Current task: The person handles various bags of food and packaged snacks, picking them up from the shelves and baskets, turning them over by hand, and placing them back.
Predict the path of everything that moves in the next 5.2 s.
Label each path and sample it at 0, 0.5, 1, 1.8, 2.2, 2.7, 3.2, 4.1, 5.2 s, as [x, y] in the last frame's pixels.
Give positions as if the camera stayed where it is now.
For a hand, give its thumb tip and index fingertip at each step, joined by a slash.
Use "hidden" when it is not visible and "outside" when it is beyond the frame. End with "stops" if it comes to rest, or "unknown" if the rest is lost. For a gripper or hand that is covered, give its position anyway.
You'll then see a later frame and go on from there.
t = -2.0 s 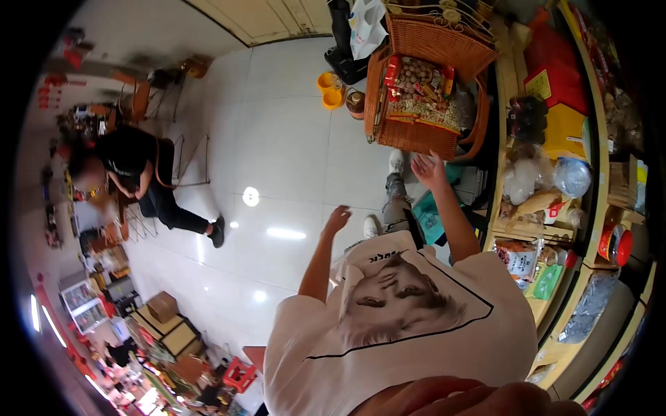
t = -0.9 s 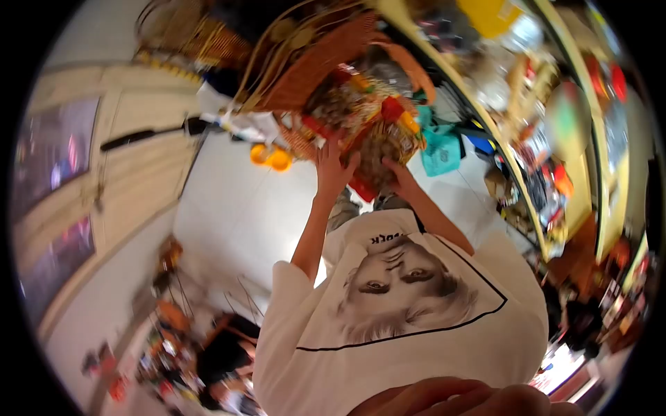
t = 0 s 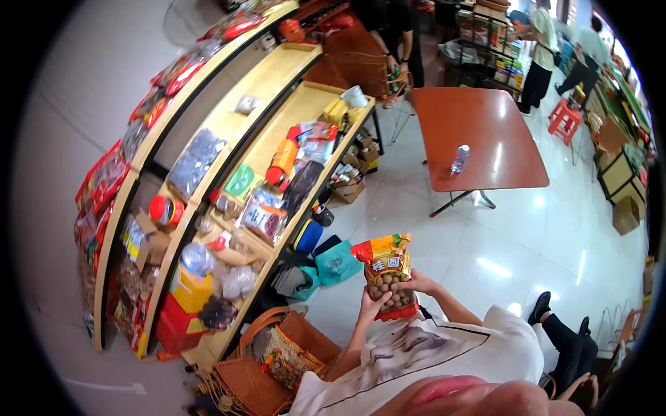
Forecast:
red and yellow bag of dried longan: [387, 277] [426, 226] [351, 164] [284, 90] [255, 77] [250, 90] hidden hidden hidden
left hand: [390, 294]/[378, 283] [420, 247]/[412, 239] [354, 183]/[348, 177] [291, 96]/[272, 100] [262, 76]/[246, 86] [263, 99]/[247, 107] [370, 258]/[378, 262] [311, 369]/[313, 374] [302, 380]/[303, 391]
right hand: [395, 288]/[392, 277] [428, 238]/[430, 228] [358, 173]/[362, 169] [299, 89]/[298, 88] [264, 69]/[262, 72] [247, 83]/[247, 80] [295, 237]/[295, 241] [286, 374]/[293, 368] [298, 359]/[300, 360]

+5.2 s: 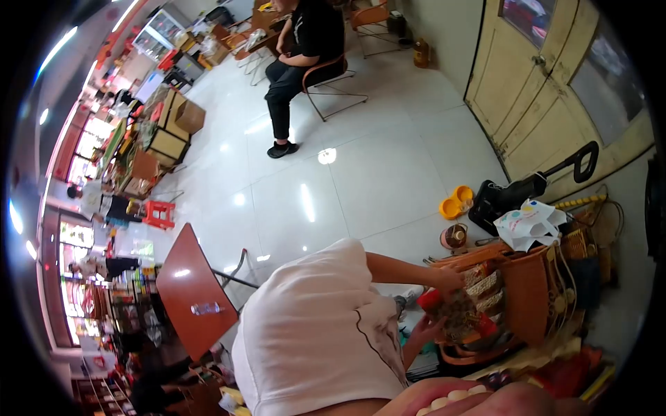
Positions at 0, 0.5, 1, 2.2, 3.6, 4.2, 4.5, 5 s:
red and yellow bag of dried longan: [458, 314] [334, 380] [245, 396] outside hidden hidden hidden hidden
left hand: [447, 302]/[462, 285] [313, 374]/[338, 380] [229, 394]/[241, 404] outside [277, 271]/[277, 267] [360, 316]/[363, 309] [419, 327]/[420, 322] [453, 335]/[456, 326]
right hand: [439, 319]/[443, 314] [309, 383]/[317, 386] [222, 391]/[224, 397] outside [317, 396]/[325, 397] [443, 356]/[452, 359] [489, 343]/[505, 349] [480, 330]/[489, 343]

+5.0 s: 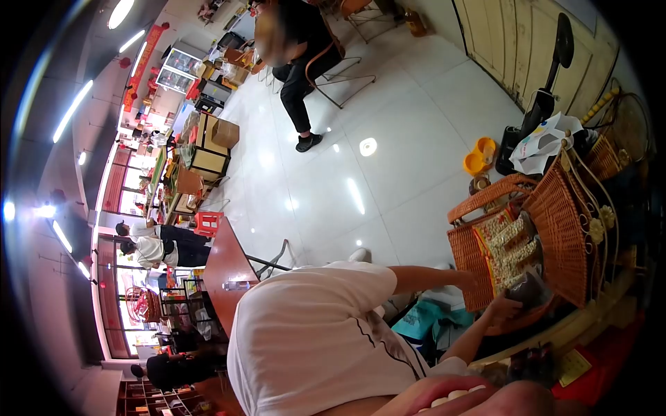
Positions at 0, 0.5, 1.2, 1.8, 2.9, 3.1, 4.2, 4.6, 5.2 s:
clear bag of dark dried goods: [528, 290] [479, 280] [336, 337] [242, 374] outside outside stops
left hand: [473, 293]/[478, 283] [449, 285]/[462, 262] [297, 343]/[316, 344] [219, 369]/[230, 379] outside outside [310, 269]/[313, 268] [362, 281]/[368, 277] [493, 274]/[496, 270]
right hand: [509, 288]/[522, 304] [449, 275]/[471, 291] [290, 342]/[302, 352] [217, 362]/[223, 366] outside outside [330, 343]/[338, 346] [369, 334]/[370, 336] [493, 303]/[498, 309]

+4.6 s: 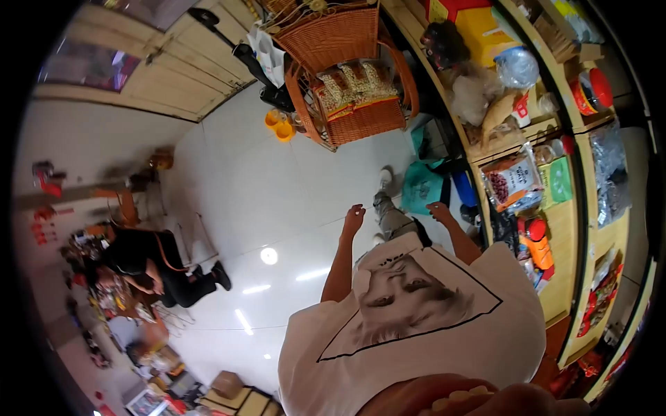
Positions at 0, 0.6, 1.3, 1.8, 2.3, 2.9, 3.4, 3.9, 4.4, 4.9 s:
clear bag of lotus seeds with gold label: [373, 80] [373, 80] [364, 91] [397, 192] [392, 303] [488, 326] [540, 323] [612, 255] [605, 245] [605, 245]
left hand: [363, 209]/[360, 205] [361, 94]/[360, 93] [359, 89]/[359, 87] [386, 189]/[393, 178] [386, 307]/[402, 304] [485, 327]/[494, 319] [536, 329]/[547, 318] [609, 260]/[615, 245] [508, 258]/[512, 250] [345, 262]/[344, 261]
right hand: [425, 205]/[429, 207] [383, 88]/[391, 86] [360, 97]/[374, 100] [374, 205]/[384, 213] [373, 312]/[384, 319] [483, 337]/[487, 337] [532, 335]/[539, 332] [609, 275]/[612, 271] [550, 292]/[550, 287] [450, 246]/[451, 237]

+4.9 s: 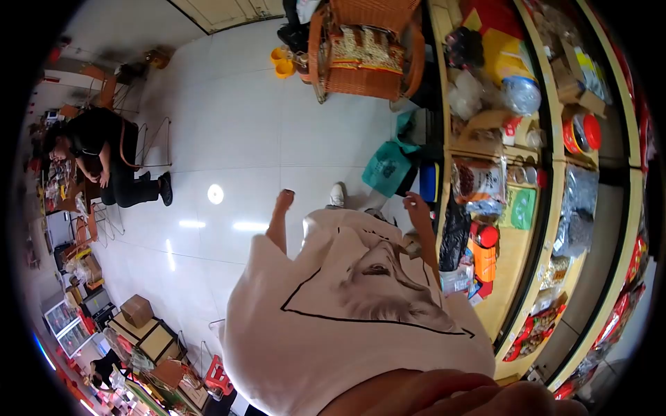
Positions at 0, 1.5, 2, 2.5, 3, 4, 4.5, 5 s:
red and yellow bag of dried longan: [539, 323] [539, 323] [539, 323] [539, 323] [539, 323] [539, 323] [539, 323] [535, 348]
red and yellow bag of dried longan: [530, 342] [530, 342] [530, 342] [530, 342] [530, 342] [530, 342] [530, 342] [527, 364]
clear bag of lotus seeds with gold label: [367, 48] [378, 39] [363, 80] [358, 133] [374, 249] [556, 293] [566, 284] [566, 279]
small clear bag of white food: [545, 300] [545, 300] [545, 300] [545, 300] [545, 300] [545, 300] [550, 303] [537, 328]
left hand: [293, 192]/[292, 192] [369, 45]/[367, 48] [355, 76]/[356, 86] [355, 131]/[358, 134] [371, 248]/[379, 244] [550, 294]/[560, 280] [556, 292]/[566, 289] [562, 282]/[571, 282]
right hand: [405, 201]/[407, 194] [378, 37]/[388, 43] [360, 78]/[369, 89] [346, 134]/[346, 148] [361, 259]/[361, 251] [544, 299]/[546, 300] [554, 300]/[553, 295] [530, 323]/[538, 324]

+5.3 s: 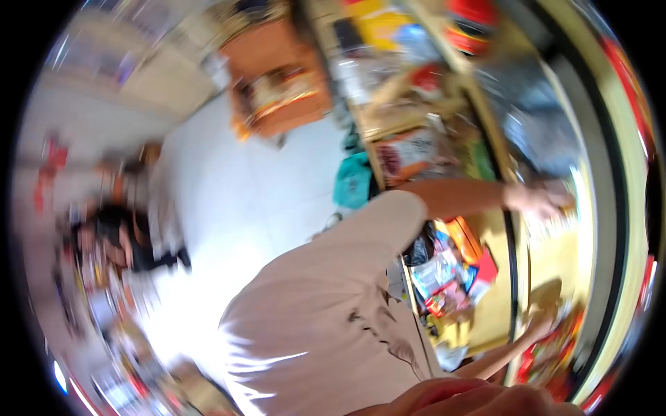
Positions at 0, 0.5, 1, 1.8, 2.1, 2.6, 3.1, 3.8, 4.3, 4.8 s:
red-edged bag of lotus seeds: [296, 83] [296, 83] [296, 83] [296, 83] [302, 74] [271, 98] [257, 162] [284, 285] [365, 298] [511, 317]
left hand: [550, 225]/[564, 223] [311, 183]/[310, 173] [227, 182]/[229, 183] [292, 79]/[289, 79] [298, 82]/[297, 84] [260, 100]/[266, 104] [244, 155]/[260, 150] [277, 283]/[298, 278] [362, 295]/[378, 283] [504, 317]/[518, 298]
right hand: [549, 305]/[555, 308] [361, 156]/[362, 149] [275, 149]/[281, 147] [308, 76]/[314, 75] [300, 74]/[303, 75] [262, 96]/[271, 97] [248, 165]/[262, 169] [270, 301]/[278, 294] [353, 318]/[354, 312] [503, 341]/[510, 333]

